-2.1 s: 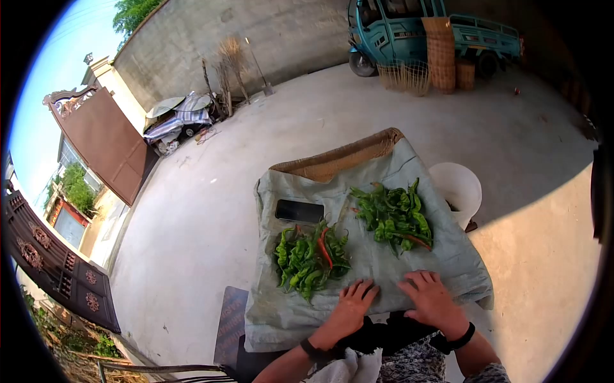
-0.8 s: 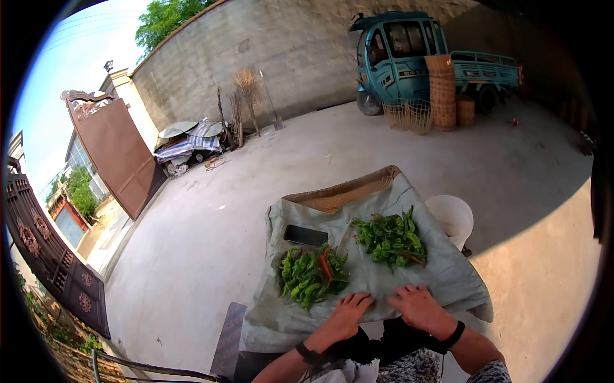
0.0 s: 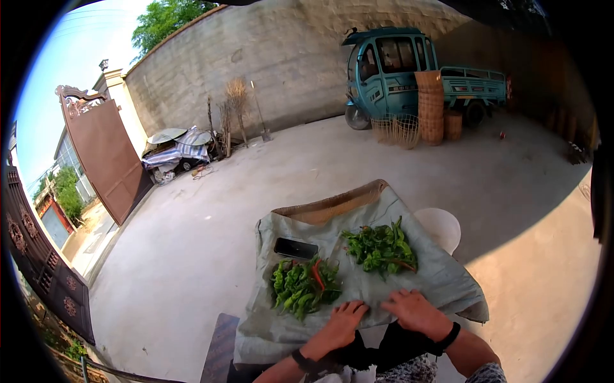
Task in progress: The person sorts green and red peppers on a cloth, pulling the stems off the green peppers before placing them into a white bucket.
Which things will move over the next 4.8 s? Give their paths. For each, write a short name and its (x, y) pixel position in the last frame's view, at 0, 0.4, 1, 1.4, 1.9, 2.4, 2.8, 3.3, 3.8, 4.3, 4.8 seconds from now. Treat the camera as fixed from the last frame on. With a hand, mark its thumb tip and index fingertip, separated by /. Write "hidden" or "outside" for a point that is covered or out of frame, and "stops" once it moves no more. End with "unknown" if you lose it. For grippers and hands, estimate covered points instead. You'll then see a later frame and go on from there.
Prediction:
short light green pepper: hidden hidden hidden hidden hidden hidden (390, 274) (383, 278) (385, 287) (386, 279) (386, 280)
left hand: (349, 326)/(366, 307) (349, 325)/(365, 306) (351, 329)/(366, 308) (351, 328)/(365, 306) (366, 320)/(369, 299) (372, 290)/(373, 285) (366, 286)/(368, 282) (363, 284)/(367, 279) (364, 282)/(364, 277) (368, 282)/(366, 278) (367, 289)/(364, 278)
right hand: (398, 314)/(386, 308) (398, 315)/(384, 307) (394, 316)/(383, 308) (393, 314)/(384, 304) (392, 320)/(384, 304) (388, 274)/(394, 254) (381, 296)/(381, 288) (392, 285)/(390, 272) (387, 290)/(394, 280) (390, 280)/(394, 275) (392, 281)/(392, 277)

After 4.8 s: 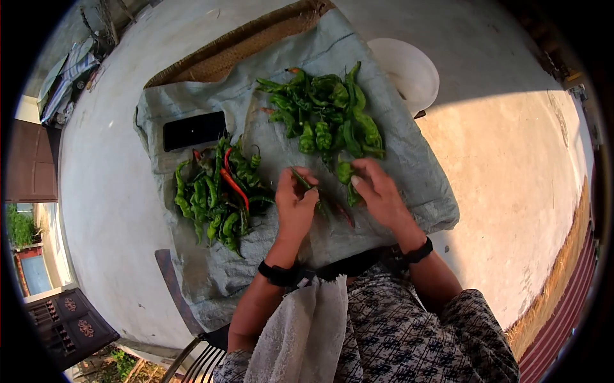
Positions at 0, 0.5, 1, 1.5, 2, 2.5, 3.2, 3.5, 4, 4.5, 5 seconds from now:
short light green pepper: (345, 174) (345, 177) (331, 187) (329, 195) (327, 196) (327, 188) (223, 159) (230, 132) (251, 99) stops
thin green chili: (305, 184) (302, 185) (297, 185) (301, 179) (302, 176) (312, 178) (207, 155) (216, 153) (231, 150) stops
thin red-green chili: (339, 206) (333, 188) (331, 200) (329, 213) (332, 217) (299, 207) (245, 189) (225, 154) (233, 142) stops
small wrinkled green pepper: (307, 139) (307, 139) (307, 139) (307, 139) (307, 139) (307, 139) (307, 139) (307, 139) (311, 152) (315, 165) (298, 169)
plump wrinkled green pepper: (323, 137) (323, 137) (323, 137) (323, 137) (323, 137) (323, 137) (323, 137) (323, 137) (325, 136) (328, 164) (325, 175)
left hand: (315, 190)/(307, 172) (307, 190)/(299, 169) (300, 191)/(294, 168) (308, 188)/(300, 163) (314, 187)/(309, 162) (333, 193)/(318, 171) (236, 151)/(210, 136) (209, 141)/(184, 116) (331, 149)/(323, 118) (318, 178)/(315, 148) (299, 181)/(297, 154)
right hand: (356, 178)/(355, 167) (356, 180)/(352, 168) (339, 197)/(340, 181) (339, 206)/(340, 189) (337, 208)/(339, 189) (337, 204)/(339, 183) (338, 203)/(335, 186) (339, 202)/(335, 186) (338, 200)/(336, 187) (341, 199)/(339, 190) (346, 186)/(344, 175)

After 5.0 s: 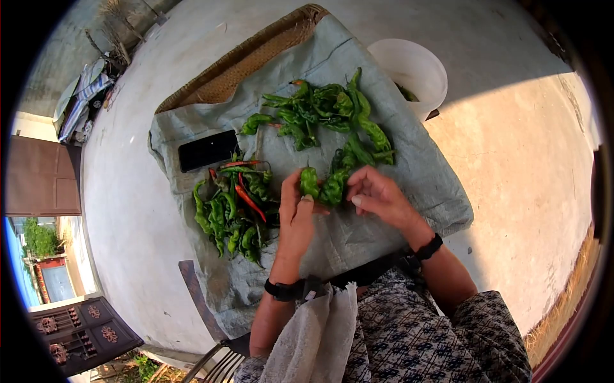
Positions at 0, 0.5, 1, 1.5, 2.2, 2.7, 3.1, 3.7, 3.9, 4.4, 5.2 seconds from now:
small wrinkled green pepper: (309, 182) (330, 187) (337, 196) (334, 204) (238, 149) (243, 141) stops
plump wrinkled green pepper: (333, 189) (348, 204) (359, 193) (351, 200) (256, 132) (276, 134) stops
curled green pepper: (302, 137) (302, 137) (302, 137) (302, 137) (302, 137) (297, 134) (320, 165) (335, 183) (340, 194) (343, 201) (348, 205)
left hand: (308, 196)/(305, 170) (321, 200)/(324, 177) (338, 207)/(339, 178) (354, 216)/(342, 190) (250, 160)/(233, 138) (310, 160)/(312, 138) (326, 182)/(323, 175) (313, 191)/(322, 194) (314, 198)/(321, 205) (326, 198)/(328, 203) (340, 216)/(335, 207)
right hand: (354, 198)/(352, 187) (356, 193)/(352, 185) (367, 174)/(356, 179) (364, 180)/(362, 192) (358, 188)/(357, 193) (356, 195)/(354, 192) (356, 195)/(355, 192) (360, 186)/(362, 186) (363, 180)/(361, 179) (354, 203)/(351, 195) (358, 197)/(356, 195)

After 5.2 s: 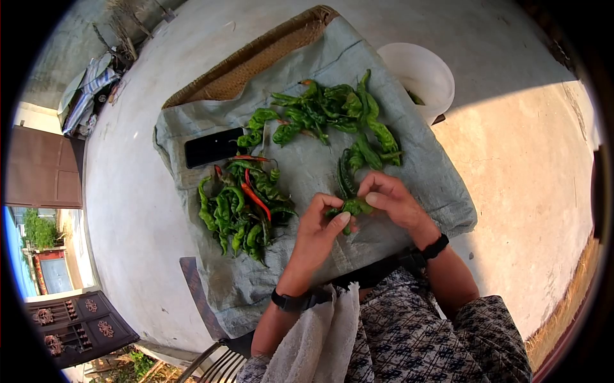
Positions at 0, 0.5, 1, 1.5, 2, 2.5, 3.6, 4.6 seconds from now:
curled green pepper: (354, 206) (242, 138) stops
slender dark green pepper: (344, 172) (344, 172) (349, 167) (347, 172) (331, 182) (344, 189) (437, 62) hidden
long light green pepper: (383, 136) (383, 136) (383, 136) (383, 136) (383, 136) (383, 136) (383, 136) (382, 95)
left hand: (347, 216)/(342, 207) (248, 163)/(225, 147) (355, 182)/(338, 156) (348, 186)/(335, 168) (342, 186)/(340, 176) (352, 195)/(345, 181) (354, 194)/(353, 189) (350, 192)/(350, 187)
right hand: (366, 197)/(364, 195) (366, 196)/(364, 195) (369, 196)/(367, 196) (368, 196)/(365, 195) (368, 193)/(365, 190) (361, 209)/(364, 192) (440, 89)/(448, 81) (391, 134)/(390, 120)

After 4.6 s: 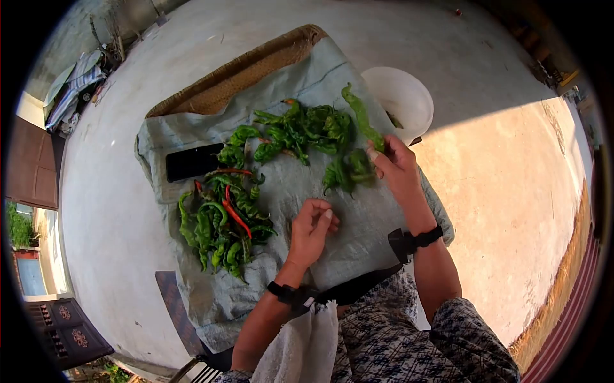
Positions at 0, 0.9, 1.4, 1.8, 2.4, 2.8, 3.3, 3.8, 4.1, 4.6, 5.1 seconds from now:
long light green pepper: (364, 120) (319, 201) (309, 199) (311, 202) (318, 206) (329, 210) (343, 215) (430, 129) (428, 88) hidden hidden
left hand: (329, 212)/(329, 207) (330, 215)/(330, 207) (321, 210)/(316, 204) (327, 217)/(317, 205) (328, 217)/(317, 213) (333, 221)/(323, 221) (316, 208)/(320, 216) (328, 213)/(328, 216) stops
right hand: (371, 157)/(370, 143) (340, 223)/(322, 203) (334, 226)/(337, 225) (334, 232)/(338, 228) (336, 234)/(336, 225) (332, 234)/(332, 223) (336, 232)/(335, 218) (414, 142)/(417, 140) (427, 98)/(439, 94) (381, 170)/(384, 157) (343, 200)/(351, 159)

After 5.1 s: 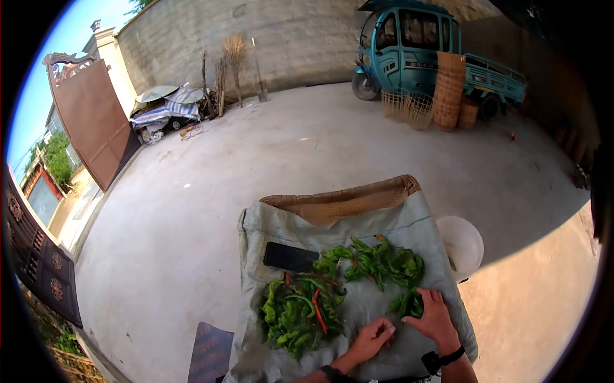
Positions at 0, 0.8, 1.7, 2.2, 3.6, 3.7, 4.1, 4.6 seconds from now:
bunch of green peppers: (408, 304) (400, 311) (399, 308) (402, 310) (404, 307) (399, 308) (390, 309) (366, 309)
left hand: (393, 329)/(392, 330) (390, 328)/(390, 329) (382, 324)/(380, 318) (382, 324)/(378, 314) (382, 317)/(385, 308) (380, 317)/(382, 307) (380, 318)/(381, 307) (370, 315)/(382, 307)
right hand: (405, 320)/(419, 291) (399, 319)/(408, 297) (400, 312)/(407, 289) (404, 317)/(411, 294) (410, 306)/(399, 296) (406, 308)/(397, 296) (400, 317)/(398, 290) (386, 323)/(389, 300)

